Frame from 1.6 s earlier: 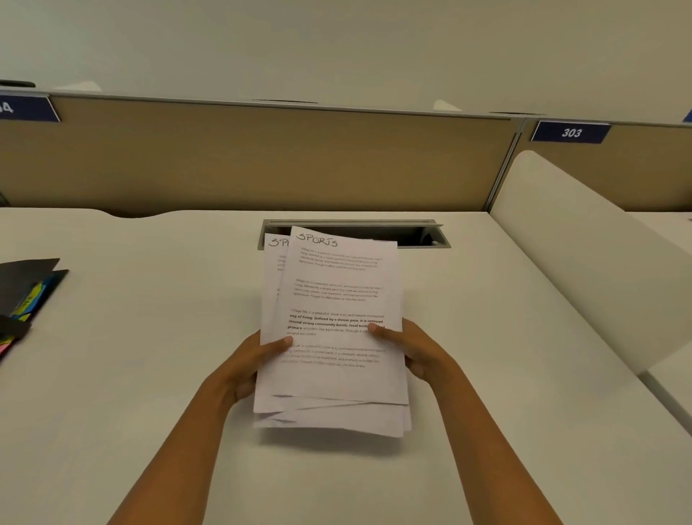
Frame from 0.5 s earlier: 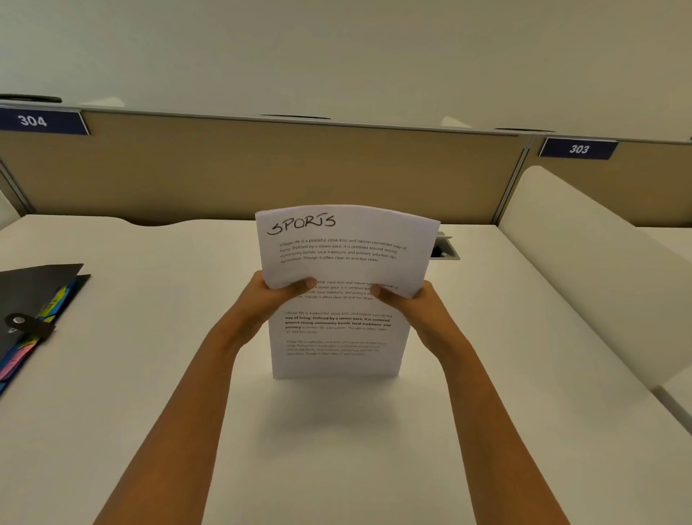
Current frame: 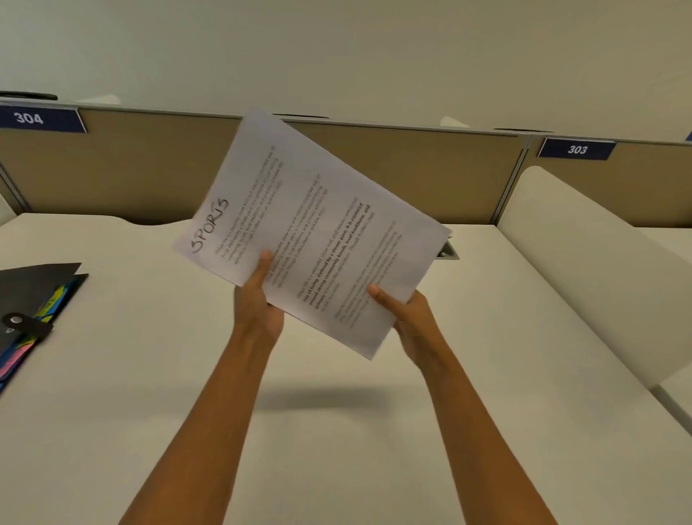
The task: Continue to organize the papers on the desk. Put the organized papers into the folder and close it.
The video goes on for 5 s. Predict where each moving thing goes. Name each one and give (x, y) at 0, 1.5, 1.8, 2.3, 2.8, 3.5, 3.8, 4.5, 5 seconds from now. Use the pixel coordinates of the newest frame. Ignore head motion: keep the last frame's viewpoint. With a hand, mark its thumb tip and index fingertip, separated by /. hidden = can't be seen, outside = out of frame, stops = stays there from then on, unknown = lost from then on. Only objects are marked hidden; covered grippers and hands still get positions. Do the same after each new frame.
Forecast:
stack of white papers marked SPORTS: (311, 234) (341, 304) (355, 297) (297, 270) (268, 285) (221, 305) (161, 337) (126, 369) (129, 372)
black folder with smiley logo and colored tabs: (24, 308) (24, 308) (24, 308) (24, 308) (24, 308) (24, 308) (24, 308) (24, 308) outside
left hand: (274, 254)/(268, 237) (265, 269)/(263, 261) (269, 277)/(239, 256) (267, 283)/(262, 266) (222, 266)/(222, 256) (150, 277)/(159, 267) (39, 294)/(51, 281) outside (9, 386)/outside
right hand: (371, 290)/(373, 274) (414, 282)/(419, 276) (416, 284)/(421, 284) (368, 297)/(375, 285) (309, 292)/(310, 282) (249, 304)/(260, 294) (190, 330)/(203, 320) (147, 362)/(172, 351) (151, 363)/(176, 353)

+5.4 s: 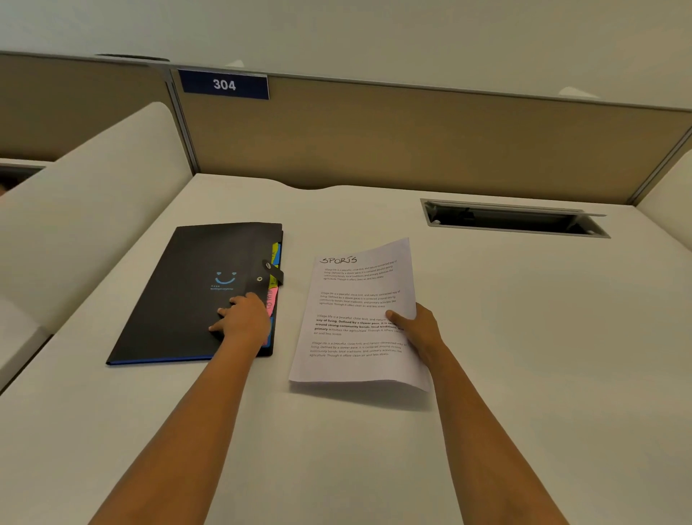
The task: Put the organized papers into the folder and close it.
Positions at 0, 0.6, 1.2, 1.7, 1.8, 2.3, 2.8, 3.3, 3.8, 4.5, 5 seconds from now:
stack of white papers marked SPORTS: (359, 317) (360, 317) (360, 318) (360, 318) (360, 318) (360, 318) (361, 317) (360, 317) (361, 317) (306, 276) (283, 252)
black folder with smiley logo and colored tabs: (206, 288) (206, 287) (205, 285) (204, 285) (204, 285) (203, 285) (205, 286) (204, 285) (199, 286) (192, 289) (199, 294)
left hand: (262, 315)/(245, 297) (271, 314)/(253, 295) (268, 307)/(255, 296) (273, 323)/(255, 293) (267, 318)/(253, 291) (256, 300)/(250, 282) (272, 320)/(254, 293) (253, 307)/(251, 270) (254, 314)/(244, 304) (209, 297)/(222, 270) (228, 307)/(235, 278)
right hand: (385, 312)/(392, 304) (386, 312)/(392, 304) (386, 311)/(393, 304) (386, 312)/(393, 305) (386, 312)/(393, 305) (385, 312)/(393, 305) (386, 312)/(392, 304) (386, 312)/(392, 305) (387, 312)/(393, 304) (339, 272)/(344, 261) (310, 241)/(325, 233)

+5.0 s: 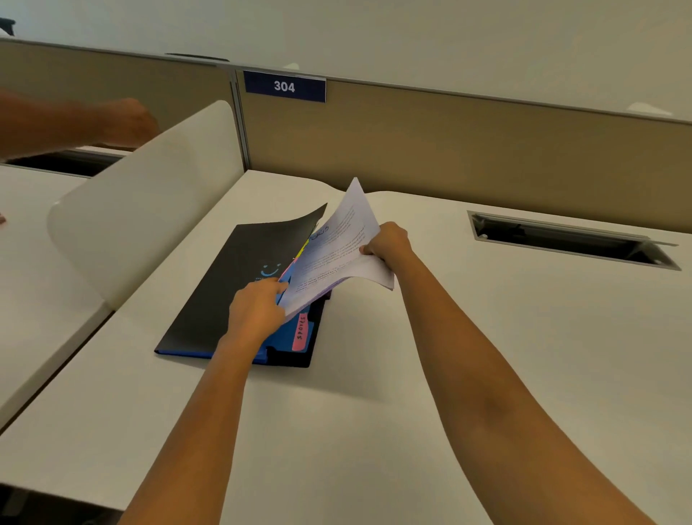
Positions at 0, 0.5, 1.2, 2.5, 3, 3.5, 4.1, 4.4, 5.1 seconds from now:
stack of white papers marked SPORTS: (330, 254) (311, 291) (308, 292) (307, 286) (318, 286) hidden hidden hidden hidden
black folder with smiley logo and colored tabs: (244, 287) (247, 286) (260, 286) (262, 285) (265, 287) (271, 288) (272, 291) (273, 291) (316, 284)
left hand: (276, 303)/(284, 275) (285, 296)/(287, 271) (296, 299)/(296, 273) (293, 294)/(299, 274) (313, 305)/(312, 283) (305, 300)/(297, 280) (295, 302)/(287, 286) (257, 289)/(221, 280) (288, 267)/(257, 262)
right hand: (358, 245)/(373, 238) (319, 278)/(329, 275) (297, 297)/(304, 291) (296, 309)/(298, 309) (307, 296)/(310, 296) (338, 291)/(344, 281) (355, 279)/(359, 274) (351, 279)/(356, 283) (396, 271)/(385, 281)

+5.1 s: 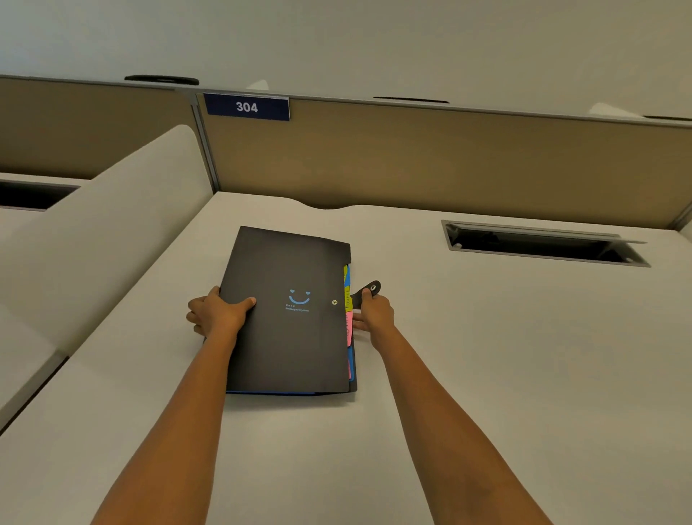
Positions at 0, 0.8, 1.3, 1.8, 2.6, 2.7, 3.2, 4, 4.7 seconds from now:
black folder with smiley logo and colored tabs: (287, 311) (491, 324) (555, 341) stops
left hand: (255, 295)/(222, 292) (460, 308)/(428, 306) (516, 327)/(478, 320) (572, 343)/(549, 317) (597, 355)/(563, 324) (602, 355)/(564, 324) (604, 357)/(564, 324) (604, 357)/(564, 324) (582, 352)/(559, 325)
right hand: (369, 291)/(359, 301) (578, 308)/(561, 317) (639, 323)/(619, 334) (646, 333)/(638, 331) (620, 335)/(610, 330) (616, 336)/(607, 329) (613, 340)/(602, 332) (598, 368)/(596, 345) (613, 344)/(597, 332)

